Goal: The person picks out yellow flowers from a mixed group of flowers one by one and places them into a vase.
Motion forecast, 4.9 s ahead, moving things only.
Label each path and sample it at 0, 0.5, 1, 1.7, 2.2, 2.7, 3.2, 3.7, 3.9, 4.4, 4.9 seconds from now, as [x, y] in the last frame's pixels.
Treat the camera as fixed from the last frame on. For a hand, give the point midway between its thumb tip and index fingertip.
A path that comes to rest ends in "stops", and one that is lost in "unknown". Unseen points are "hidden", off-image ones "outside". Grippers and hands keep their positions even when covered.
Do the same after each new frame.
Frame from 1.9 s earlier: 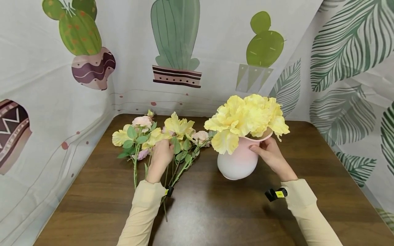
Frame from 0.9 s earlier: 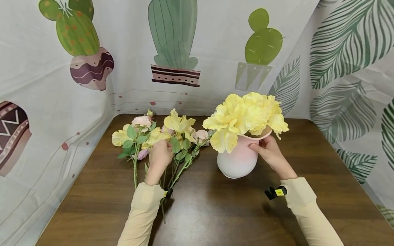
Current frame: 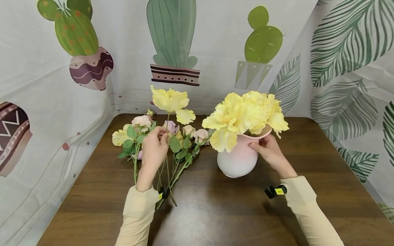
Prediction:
large ruffled yellow flower: [171, 102] [165, 94] [162, 93] [147, 90] [141, 90] [129, 90] [130, 85] [128, 85] [129, 83] [133, 80] [129, 77]
left hand: [163, 132] [167, 129] [170, 130] [165, 129] [164, 127] [161, 127] [160, 125] [158, 125] [160, 123] [164, 123] [163, 121]

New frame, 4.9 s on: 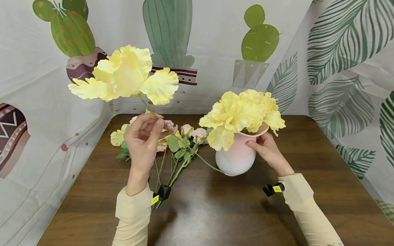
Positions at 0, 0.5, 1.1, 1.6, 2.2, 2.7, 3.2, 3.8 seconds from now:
large ruffled yellow flower: [125, 77] [127, 76] [115, 74] [89, 76] [76, 81] [42, 98] [40, 107] [46, 106]
left hand: [160, 121] [163, 121] [162, 120] [155, 118] [156, 120] [147, 120] [146, 110] [151, 103]

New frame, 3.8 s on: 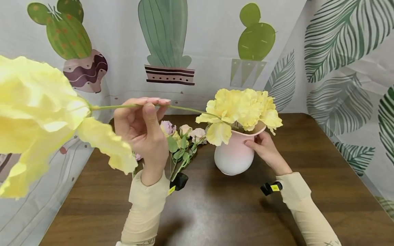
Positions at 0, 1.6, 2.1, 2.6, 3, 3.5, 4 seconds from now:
large ruffled yellow flower: [40, 109] hidden [202, 123] [220, 127] [228, 128] stops

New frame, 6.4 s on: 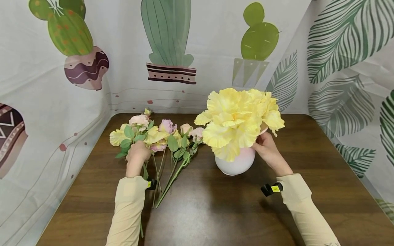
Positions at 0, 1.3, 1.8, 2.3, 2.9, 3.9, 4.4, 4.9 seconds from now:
yellow flower with long leaf: [154, 135] [149, 120] [154, 107] [147, 101] [143, 99] [141, 98] [137, 97] [124, 98]
left hand: [144, 152] [145, 140] [148, 130] [151, 125] [153, 123] [155, 123] [153, 122] [148, 120]

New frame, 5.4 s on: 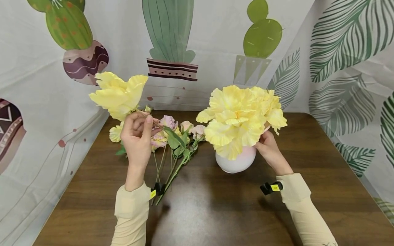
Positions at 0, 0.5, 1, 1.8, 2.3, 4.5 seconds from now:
yellow flower with long leaf: [118, 96] [113, 96] [123, 96] [122, 107] [147, 117] [204, 120]
left hand: [147, 116] [148, 115] [158, 117] [164, 129] [186, 145] [215, 119]

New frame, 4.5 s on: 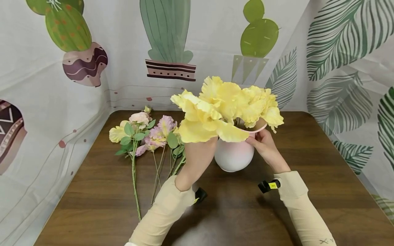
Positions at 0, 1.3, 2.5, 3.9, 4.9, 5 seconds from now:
yellow flower with long leaf: [202, 120] [214, 106] [219, 116] stops
pale yellow flower: [158, 137] [158, 137] [158, 137] [159, 137] [168, 120] [168, 118]
left hand: [212, 118] [224, 118] [195, 145] [166, 155] [165, 142] [165, 141]

